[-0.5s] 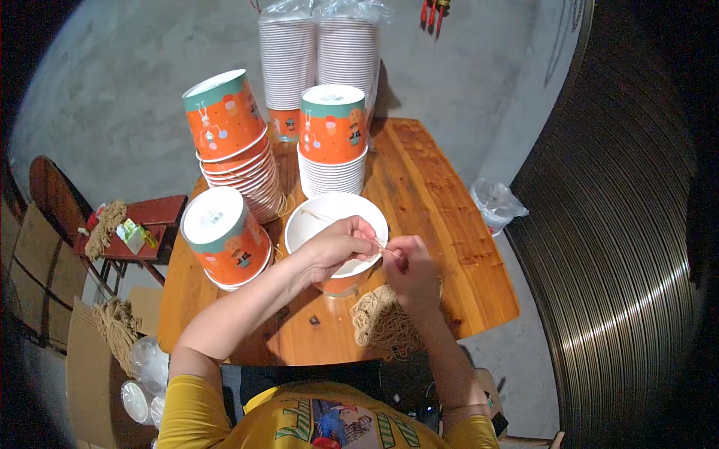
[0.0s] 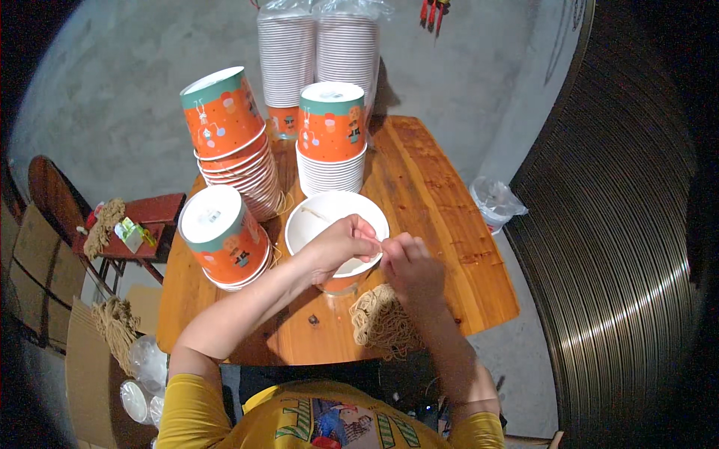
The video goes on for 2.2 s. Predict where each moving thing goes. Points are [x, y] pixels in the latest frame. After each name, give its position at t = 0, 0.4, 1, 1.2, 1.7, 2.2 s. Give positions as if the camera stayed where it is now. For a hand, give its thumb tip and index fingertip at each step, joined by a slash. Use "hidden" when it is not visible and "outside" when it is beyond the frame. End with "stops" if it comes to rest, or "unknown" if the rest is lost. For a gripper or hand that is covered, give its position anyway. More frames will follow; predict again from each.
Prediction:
right hand: [388, 253]/[388, 243] [389, 246]/[392, 252] [391, 252]/[391, 262] [392, 254]/[389, 267] [381, 258]/[387, 252] [385, 264]/[392, 262]

